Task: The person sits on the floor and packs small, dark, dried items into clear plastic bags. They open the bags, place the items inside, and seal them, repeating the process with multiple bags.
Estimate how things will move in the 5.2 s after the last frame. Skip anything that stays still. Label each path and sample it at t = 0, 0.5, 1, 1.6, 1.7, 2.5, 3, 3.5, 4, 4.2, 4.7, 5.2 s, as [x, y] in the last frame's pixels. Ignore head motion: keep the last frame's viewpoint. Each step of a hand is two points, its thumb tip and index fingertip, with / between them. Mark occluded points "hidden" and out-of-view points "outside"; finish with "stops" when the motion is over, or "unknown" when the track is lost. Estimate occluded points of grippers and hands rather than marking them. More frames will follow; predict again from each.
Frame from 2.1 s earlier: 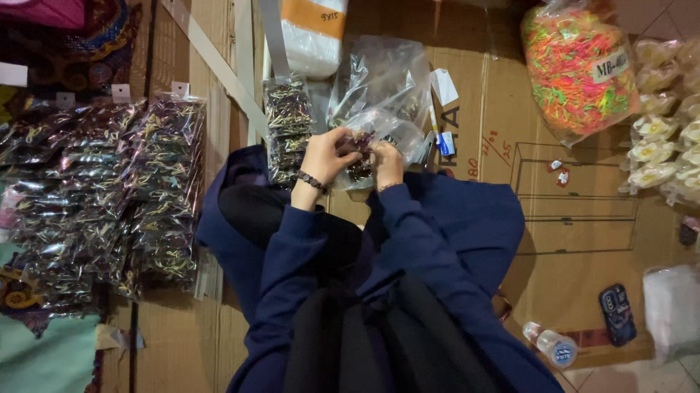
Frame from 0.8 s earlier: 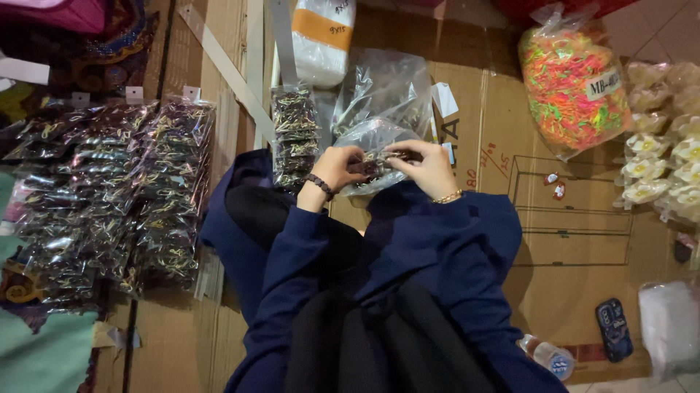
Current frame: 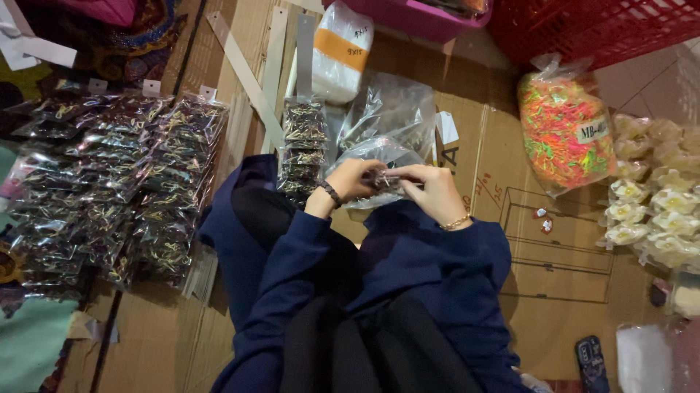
small clear plastic bag of dark items: [380, 180] [382, 173] [362, 153] [364, 160] [365, 161] [365, 160] [361, 166] [368, 174] [374, 178] [376, 177] [379, 176] [369, 212]
handful of small dark items: hidden hidden hidden hidden hidden [394, 173] [423, 166] [409, 160] [389, 172] [388, 173] hidden hidden
left hand: [379, 194]/[387, 169] [381, 189]/[385, 169] [368, 168]/[367, 147] [368, 171]/[366, 151] [368, 172]/[366, 152] [370, 171]/[364, 154] [362, 178]/[360, 160] [374, 189]/[371, 169] [374, 191]/[372, 173] [377, 192]/[378, 170] [386, 194]/[385, 169] [385, 227]/[383, 193]
right hand: [401, 185]/[386, 175] [408, 171]/[400, 164] [415, 156]/[412, 150] [358, 193]/[359, 187] [360, 188]/[361, 187] [388, 179]/[394, 163] [415, 171]/[425, 154] [405, 166]/[408, 150] [393, 181]/[391, 164] [394, 183]/[390, 165] [391, 170]/[384, 163] [382, 212]/[375, 208]

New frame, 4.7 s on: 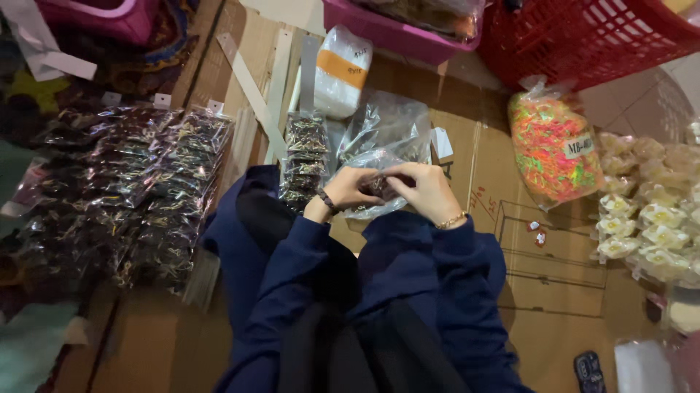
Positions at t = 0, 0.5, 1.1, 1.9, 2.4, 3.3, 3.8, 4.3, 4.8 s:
small clear plastic bag of dark items: [378, 187] [369, 218] [377, 327] outside outside [368, 341] [373, 321] [371, 310] [370, 329]
left hand: [385, 205]/[383, 181] [384, 234]/[382, 202] [385, 309]/[380, 303] [377, 375]/[378, 357] outside [370, 364]/[366, 344] [373, 348]/[365, 336] [368, 339]/[363, 321] [370, 358]/[363, 343]
right hand: [390, 181]/[383, 174] [382, 215]/[376, 211] [385, 345]/[376, 332] outside outside [407, 349]/[419, 334] [355, 199]/[359, 190] [344, 199]/[349, 181] [349, 201]/[350, 182]

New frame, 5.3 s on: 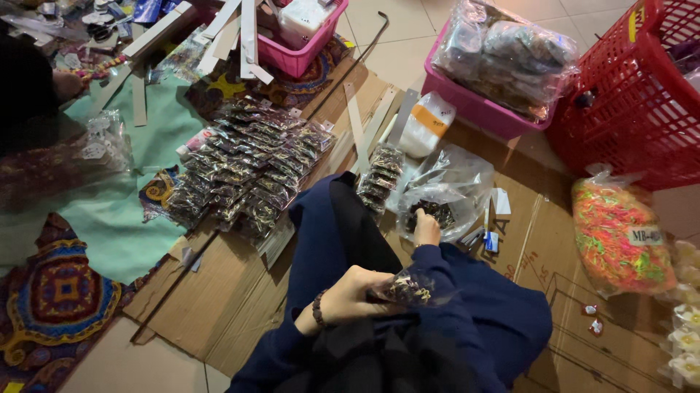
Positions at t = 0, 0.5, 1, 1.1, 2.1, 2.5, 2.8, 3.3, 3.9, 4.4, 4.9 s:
small clear plastic bag of dark items: [407, 289] [405, 295] [408, 293] [410, 293] [433, 210] [434, 215] [434, 218] [434, 219] [436, 230] [426, 255] [419, 255]
pinch of small dark items: hidden hidden hidden hidden [492, 183] [469, 196] [450, 206] hidden hidden hidden hidden
left hand: [401, 311]/[399, 301] [402, 317]/[398, 307] [405, 315]/[403, 305] [406, 314]/[405, 303] [435, 227]/[430, 209] [432, 234]/[434, 213] [432, 234]/[435, 216] [436, 236]/[437, 222] [433, 253]/[435, 242] [436, 275]/[431, 266] [422, 274]/[426, 267]
right hand: [424, 223]/[418, 216] [426, 220]/[423, 202] [421, 219]/[421, 212] [421, 218]/[423, 212] [491, 187]/[497, 176] [468, 198]/[463, 183] [455, 210]/[448, 202] [457, 209]/[442, 202] [458, 227]/[445, 214] [448, 240]/[432, 232] [446, 269]/[470, 209]

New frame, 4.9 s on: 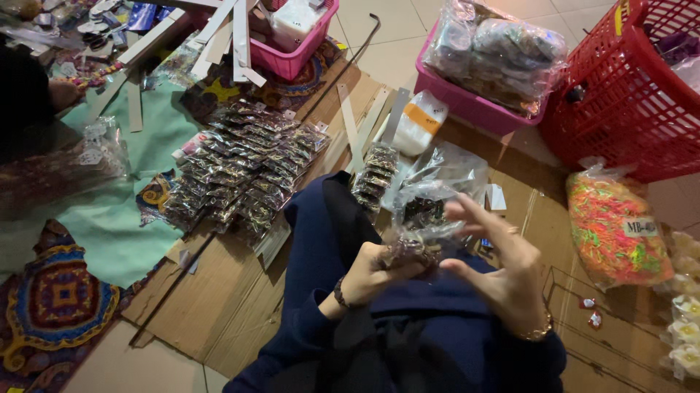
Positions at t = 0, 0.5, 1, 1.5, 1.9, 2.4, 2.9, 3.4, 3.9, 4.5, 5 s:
small clear plastic bag of dark items: [413, 251] [415, 268] [405, 272] [410, 274] [413, 275] [408, 277] [410, 273] [413, 272] [419, 285] [420, 294] [419, 272]
left hand: [417, 270]/[422, 263] [422, 301]/[427, 273] [411, 295]/[415, 280] [417, 312]/[426, 274] [420, 313]/[429, 275] [417, 312]/[422, 281] [418, 306]/[425, 277] [419, 303]/[425, 274] [420, 321]/[424, 283] [421, 324]/[426, 296] [427, 301]/[438, 249]
right hand: [438, 262]/[460, 202] [440, 255]/[430, 249] [429, 264]/[425, 260] [439, 254]/[431, 250] [445, 257]/[435, 254] [441, 258]/[431, 256] [445, 257]/[435, 254] [445, 256]/[436, 253] [455, 263]/[443, 259] [457, 285]/[448, 277] [458, 266]/[448, 265]

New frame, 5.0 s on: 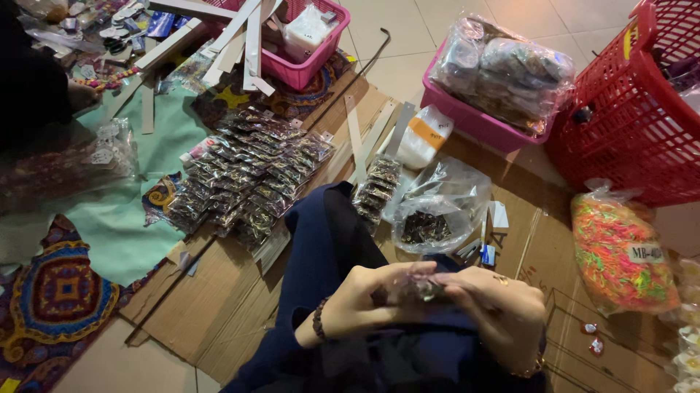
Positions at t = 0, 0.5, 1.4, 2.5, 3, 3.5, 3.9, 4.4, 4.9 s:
small clear plastic bag of dark items: [411, 290] [425, 272] [425, 283] [407, 309] [407, 301] [408, 290] [405, 283] [406, 286] [398, 296]
left hand: [418, 321]/[432, 269] [418, 291]/[421, 277] [417, 307]/[423, 288] [399, 334]/[407, 305] [403, 325]/[407, 302] [403, 312]/[410, 288] [401, 307]/[409, 281] [402, 310]/[412, 284] [393, 322]/[401, 296]
right hand: [450, 287]/[440, 285] [425, 224]/[421, 222] [429, 232]/[422, 228] [433, 220]/[433, 216] [431, 221]/[432, 217] [432, 221]/[430, 222] [409, 231]/[418, 214] [415, 238]/[411, 229] [419, 231]/[414, 222]

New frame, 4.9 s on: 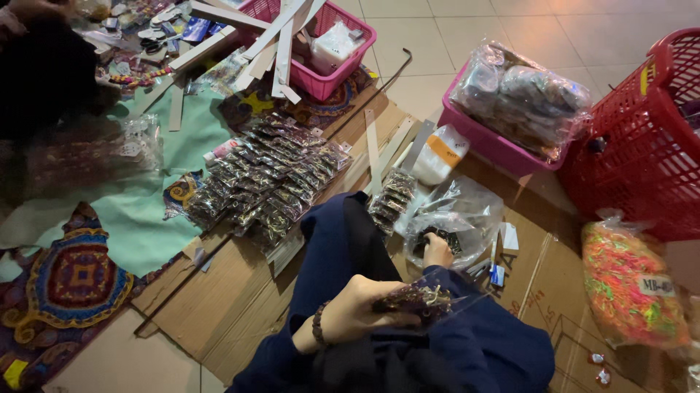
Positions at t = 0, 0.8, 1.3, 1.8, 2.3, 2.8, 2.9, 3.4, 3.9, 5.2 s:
small clear plastic bag of dark items: [419, 300] [411, 296] [412, 285] [417, 287] [414, 268] [444, 232] [446, 233] [449, 240] [462, 251] [468, 270]
pinch of small dark items: hidden hidden hidden hidden hidden [521, 188] [509, 191] [488, 215] hidden hidden
left hand: [414, 325]/[422, 300] [407, 320]/[412, 299] [408, 308]/[415, 283] [413, 312]/[420, 286] [415, 294]/[416, 274] [446, 247]/[437, 231] [449, 251]/[441, 235] [452, 256]/[447, 239] [458, 270]/[456, 252] [459, 295]/[458, 279]
right hand: [430, 245]/[425, 235] [427, 241]/[429, 227] [424, 241]/[425, 235] [423, 238]/[427, 230] [443, 240]/[443, 232] [521, 194]/[521, 179] [509, 197]/[510, 180] [487, 224]/[482, 211] [484, 251]/[471, 235] [477, 251]/[473, 247]

